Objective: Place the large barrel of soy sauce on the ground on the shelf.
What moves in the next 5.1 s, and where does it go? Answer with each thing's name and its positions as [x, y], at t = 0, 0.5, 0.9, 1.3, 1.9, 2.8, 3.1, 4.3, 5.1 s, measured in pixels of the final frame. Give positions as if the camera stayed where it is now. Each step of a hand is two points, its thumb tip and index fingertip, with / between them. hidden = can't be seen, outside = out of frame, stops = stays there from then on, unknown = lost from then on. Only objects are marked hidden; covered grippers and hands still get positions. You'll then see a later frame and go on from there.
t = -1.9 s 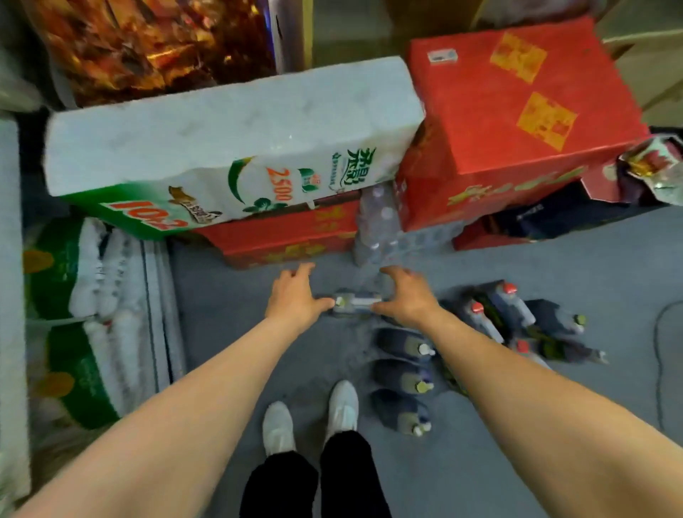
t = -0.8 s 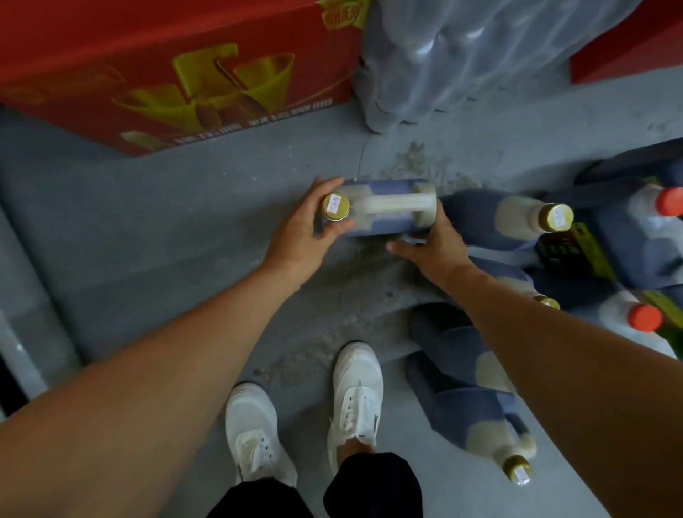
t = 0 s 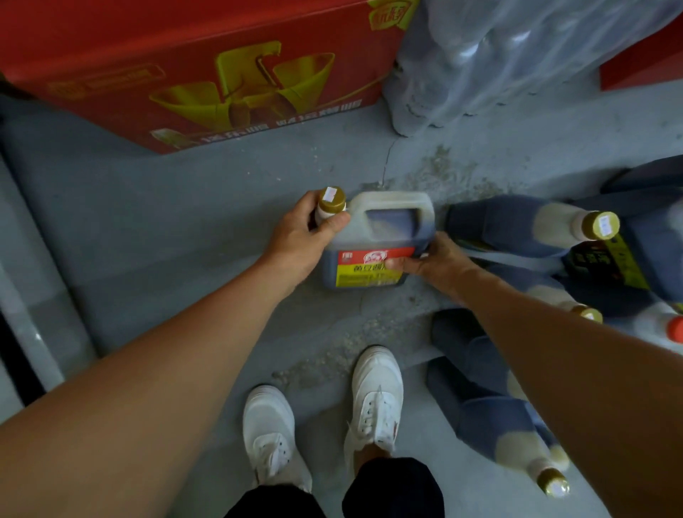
large rectangular soy sauce barrel with gold cap: [378, 242] [304, 405] outside hidden hidden hidden hidden hidden hidden
left hand: [350, 214]/[343, 200] [239, 373]/[234, 356] outside/[66, 496] unknown
right hand: [391, 269]/[397, 245] [317, 442]/[331, 391] outside/[285, 516] unknown

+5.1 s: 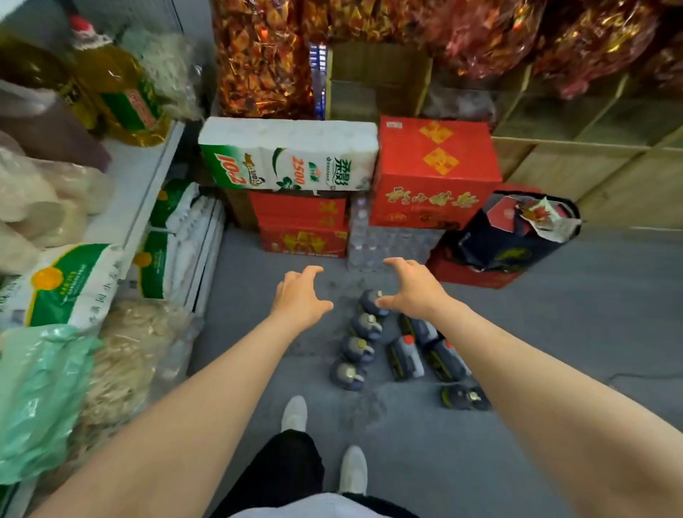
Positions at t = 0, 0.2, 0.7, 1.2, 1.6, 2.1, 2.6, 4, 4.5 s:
rounded soy sauce jug with gold cap: [347, 375] [347, 375] [347, 375] [347, 375] [351, 375] [349, 369] [329, 404] outside outside
left hand: [331, 300]/[319, 267] [337, 293]/[331, 262] [353, 336]/[345, 313] [346, 382]/[341, 362] [346, 388]/[344, 357] [348, 375]/[343, 357] [333, 388]/[322, 386] outside outside
right hand: [374, 301]/[386, 260] [376, 301]/[390, 265] [386, 357]/[397, 333] [369, 394]/[382, 384] [352, 398]/[368, 373] [355, 381]/[359, 371] [334, 412]/[338, 411] [25, 194]/[32, 179] outside

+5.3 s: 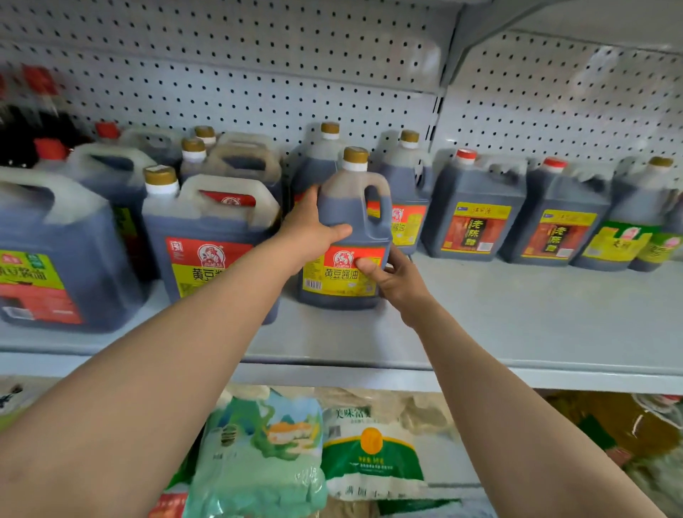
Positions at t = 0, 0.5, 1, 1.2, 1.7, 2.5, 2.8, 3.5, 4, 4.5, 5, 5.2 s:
rounded soy sauce jug with gold cap: [346, 237] [336, 223] [333, 220] [334, 219] [317, 204] stops
left hand: [351, 227]/[327, 188] [339, 212]/[317, 183] [336, 211]/[313, 182] [334, 215]/[312, 185] [383, 244]/[362, 188] outside unknown
right hand: [357, 262]/[363, 242] [344, 245]/[353, 226] [341, 242]/[349, 225] [343, 240]/[349, 228] [400, 276]/[439, 250] outside unknown

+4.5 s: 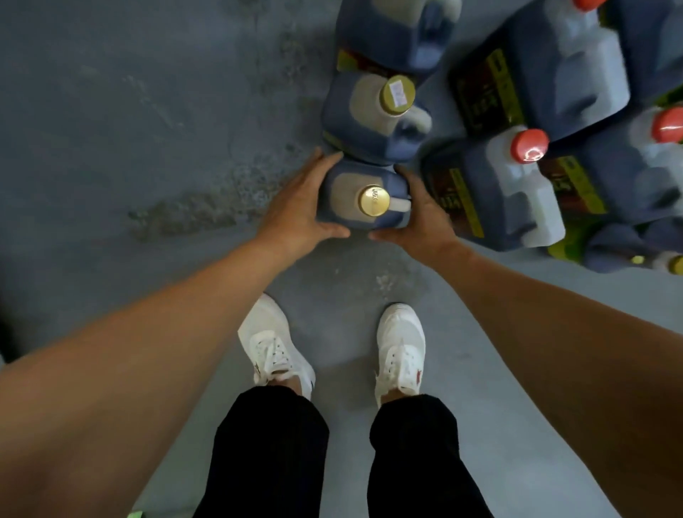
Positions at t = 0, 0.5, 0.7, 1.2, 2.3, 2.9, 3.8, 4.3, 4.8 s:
rounded soy sauce jug with gold cap: [364, 195] [349, 206] [334, 254] [302, 461] hidden hidden hidden hidden hidden
left hand: [346, 238]/[333, 155] [340, 238]/[318, 178] [336, 277]/[300, 226] [262, 516]/[205, 371] unknown
right hand: [368, 242]/[399, 176] [365, 246]/[373, 201] [365, 290]/[361, 246] outside/[360, 362] unknown

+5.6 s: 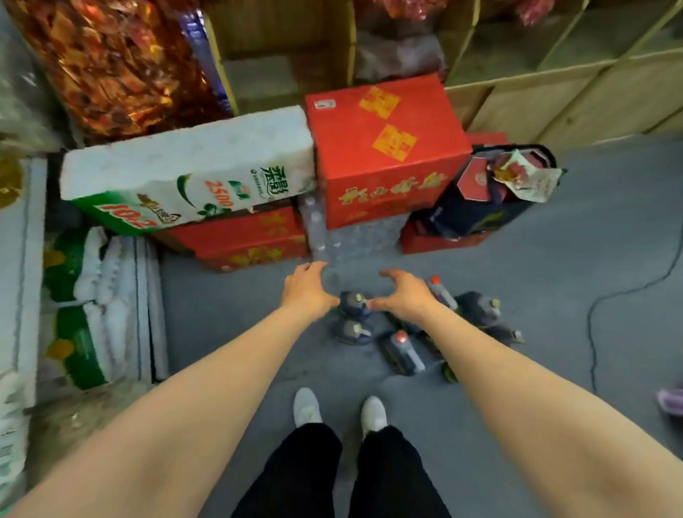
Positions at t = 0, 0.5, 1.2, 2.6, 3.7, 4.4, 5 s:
rounded soy sauce jug with gold cap: [353, 332] [353, 332] [357, 332] [308, 362] hidden hidden hidden
left hand: [339, 299]/[323, 263] [344, 338]/[333, 320] [361, 338]/[358, 321] [297, 322]/[294, 332] unknown
right hand: [367, 305]/[382, 274] [371, 352]/[380, 337] [357, 352]/[373, 327] [323, 366]/[321, 351] unknown

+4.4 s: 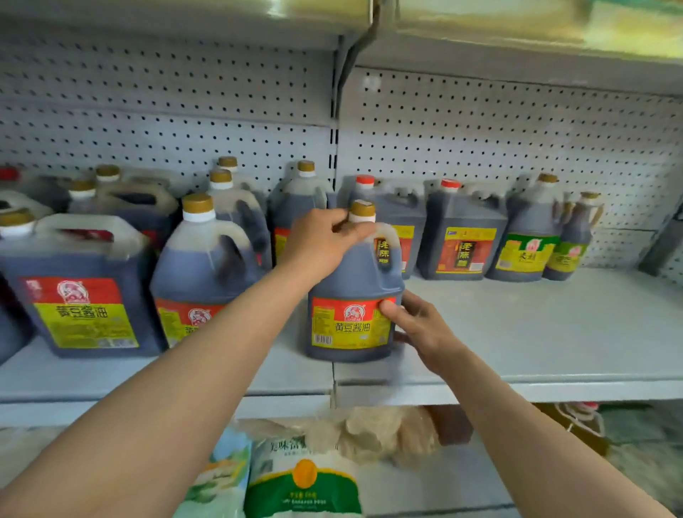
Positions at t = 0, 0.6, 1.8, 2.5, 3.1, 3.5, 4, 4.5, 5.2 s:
rounded soy sauce jug with gold cap: [355, 290] [319, 258] [310, 250] [292, 262] hidden hidden hidden hidden hidden
left hand: [374, 224]/[359, 235] [336, 224]/[318, 198] [337, 215]/[302, 196] outside unknown
right hand: [381, 304]/[375, 293] [338, 270]/[338, 261] [345, 269]/[364, 267] outside unknown

